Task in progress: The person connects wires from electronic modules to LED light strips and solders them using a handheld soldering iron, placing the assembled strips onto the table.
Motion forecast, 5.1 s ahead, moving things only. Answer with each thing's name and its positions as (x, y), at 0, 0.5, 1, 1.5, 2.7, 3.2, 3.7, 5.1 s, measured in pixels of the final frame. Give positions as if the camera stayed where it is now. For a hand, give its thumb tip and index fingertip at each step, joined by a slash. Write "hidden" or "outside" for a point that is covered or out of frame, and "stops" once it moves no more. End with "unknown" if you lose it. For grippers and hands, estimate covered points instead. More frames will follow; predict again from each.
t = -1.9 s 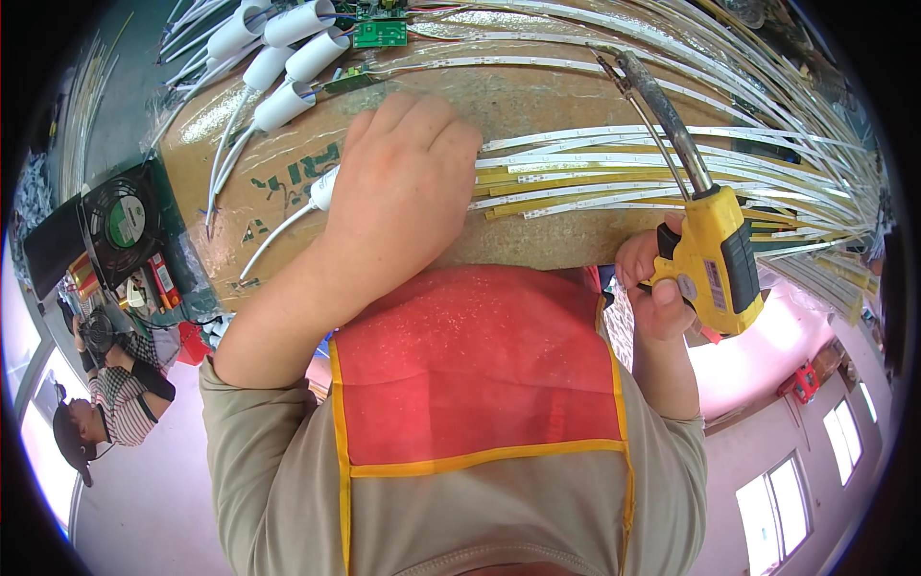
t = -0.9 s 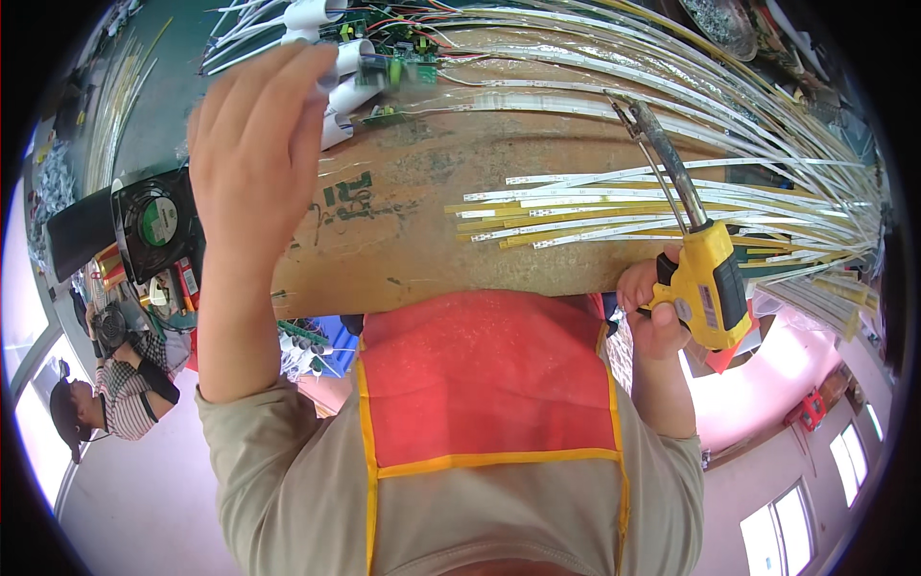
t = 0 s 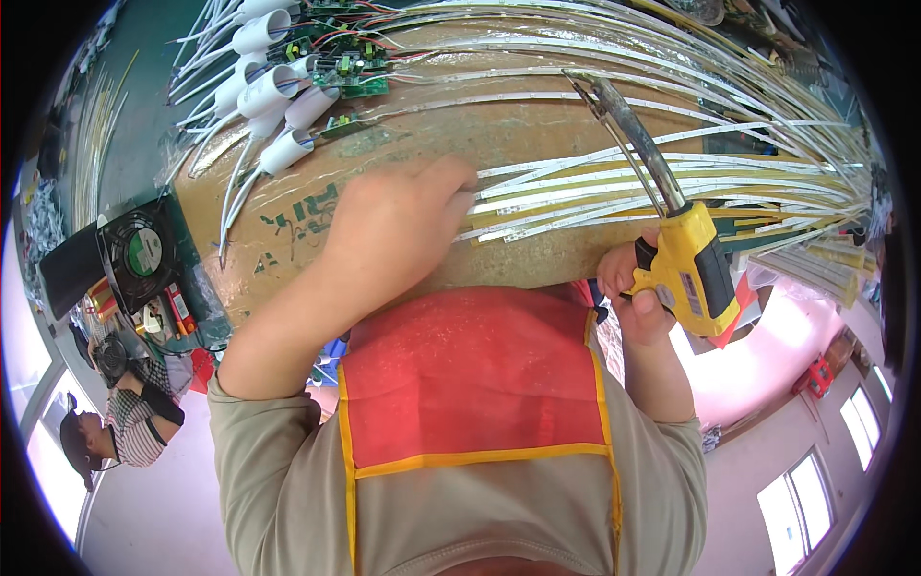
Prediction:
yellow soldering gun: (684, 236) (685, 235) (686, 232) (685, 230) (646, 236) (628, 222) (648, 227) (582, 273)
white-capped driver module: hidden hidden hidden hidden hidden hidden (305, 188) (294, 258)
white LED strip: (648, 143) (648, 143) (641, 144) (639, 122) (620, 136) stops
left hand: (460, 197)/(460, 182) (440, 168)/(432, 150) (461, 202)/(448, 181) (442, 177)/(441, 162) (246, 54)/(241, 27) unknown
right hand: (644, 305)/(638, 217) (642, 304)/(639, 217) (644, 302)/(641, 215) (644, 302)/(639, 213) (614, 309)/(606, 252) (596, 302)/(593, 210) (610, 308)/(602, 232) (553, 341)/(572, 331)

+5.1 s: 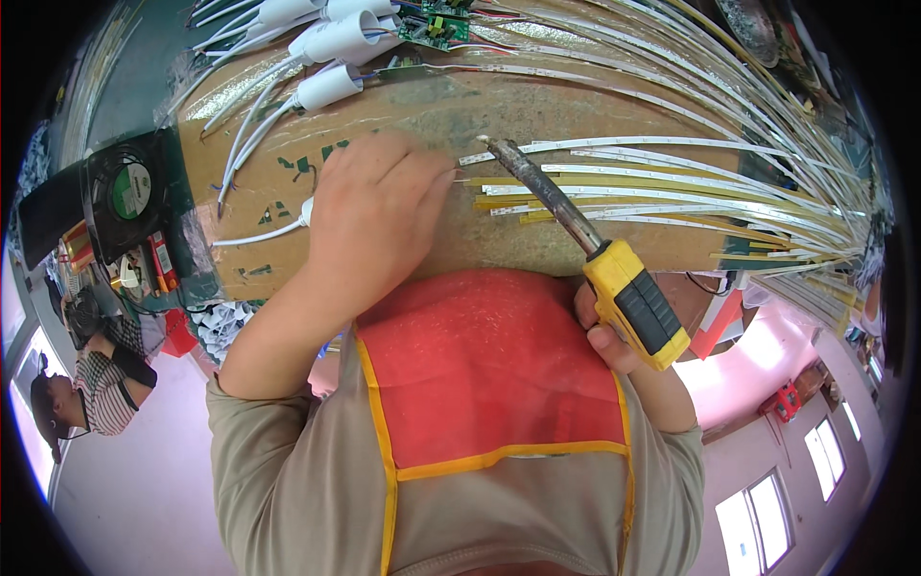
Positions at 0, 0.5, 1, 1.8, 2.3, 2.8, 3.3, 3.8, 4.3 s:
right hand: (577, 331)/(592, 323) (577, 331)/(591, 326) (579, 322)/(585, 315) (587, 326)/(592, 317) (591, 326)/(595, 315) (590, 324)/(594, 315) (593, 321)/(596, 310) (589, 326)/(594, 320) (579, 326)/(590, 321)

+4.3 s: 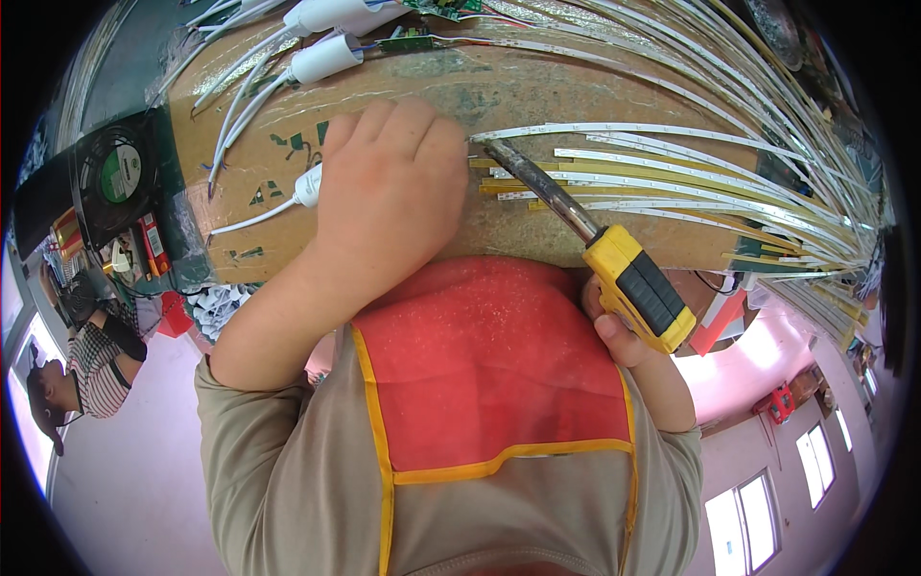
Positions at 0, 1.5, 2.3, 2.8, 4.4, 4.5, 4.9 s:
yellow soldering gun: (612, 251) (628, 252) (625, 250) (623, 250) (712, 235) stops
right hand: (582, 319)/(593, 313) (595, 313)/(599, 288) (594, 312)/(599, 304) (593, 312)/(597, 301) (667, 305)/(665, 212) stops

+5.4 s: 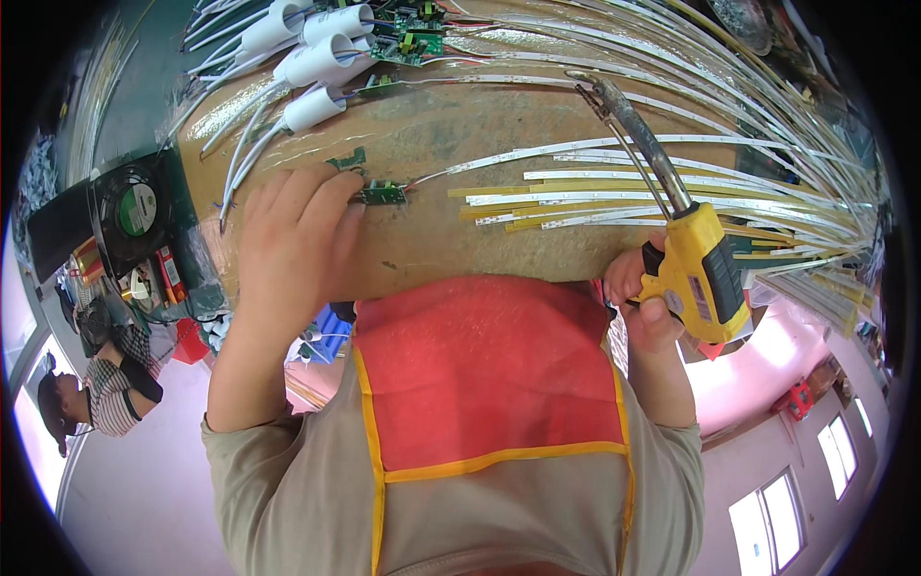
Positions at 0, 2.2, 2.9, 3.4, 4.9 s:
yellow soldering gun: (692, 238) (688, 222) (667, 235) (626, 274) (622, 279)
white-capped driver module: (360, 194) (326, 134) stops
white LED strip: (612, 141) (621, 97) stops
right hand: (651, 310)/(646, 220) (650, 299)/(641, 220) (628, 321)/(627, 236) (594, 335)/(600, 328) (587, 331)/(597, 332)

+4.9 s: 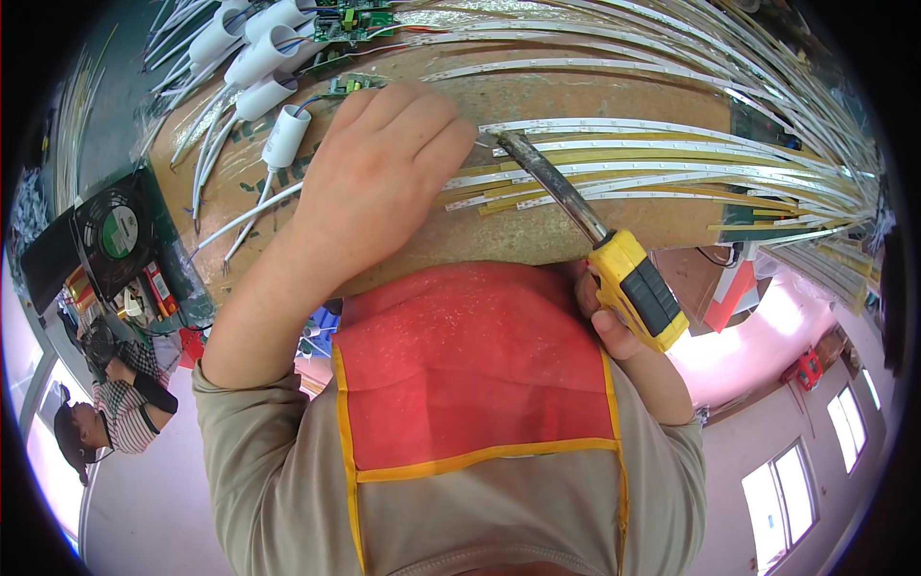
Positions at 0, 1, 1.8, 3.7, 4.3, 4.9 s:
right hand: (581, 313)/(593, 313) (585, 310)/(583, 295) (584, 307)/(586, 299) stops

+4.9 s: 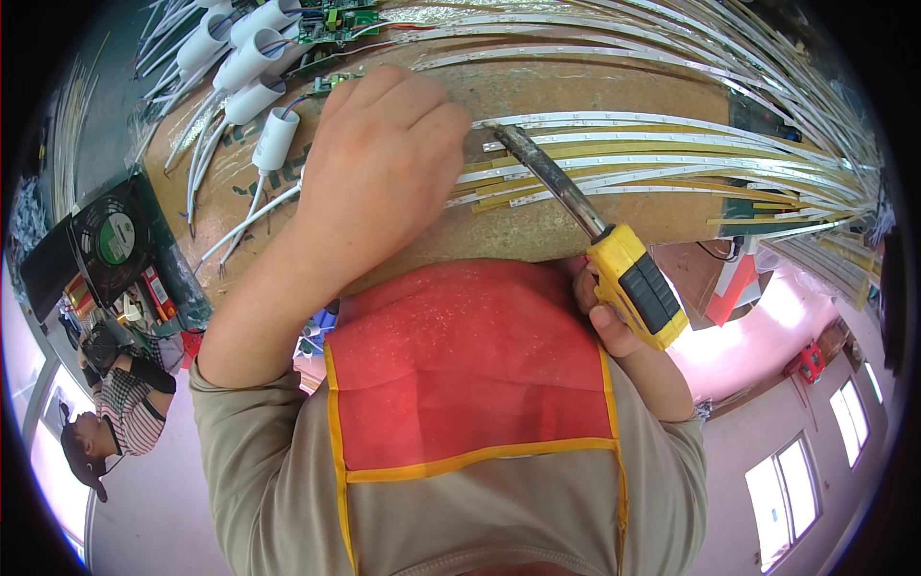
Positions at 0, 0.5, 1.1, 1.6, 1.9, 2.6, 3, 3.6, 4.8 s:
yellow soldering gun: (616, 251) (626, 257) (702, 225) (702, 224) (702, 223) (711, 234) (705, 228) (704, 221) (710, 217)
white-capped driver module: (304, 183) (304, 182) (306, 180) (305, 179) (259, 205) (221, 35) (266, 22) stops
white LED strip: (648, 117) (648, 117) (652, 117) (653, 118) (658, 120) outside outside outside hidden
right hand: (579, 307)/(586, 302) (585, 315)/(593, 310) (644, 289)/(660, 191) (636, 290)/(661, 189) (640, 293)/(661, 190) (651, 292)/(669, 197) (649, 289)/(668, 195) (652, 291)/(661, 189) (659, 288)/(661, 187)

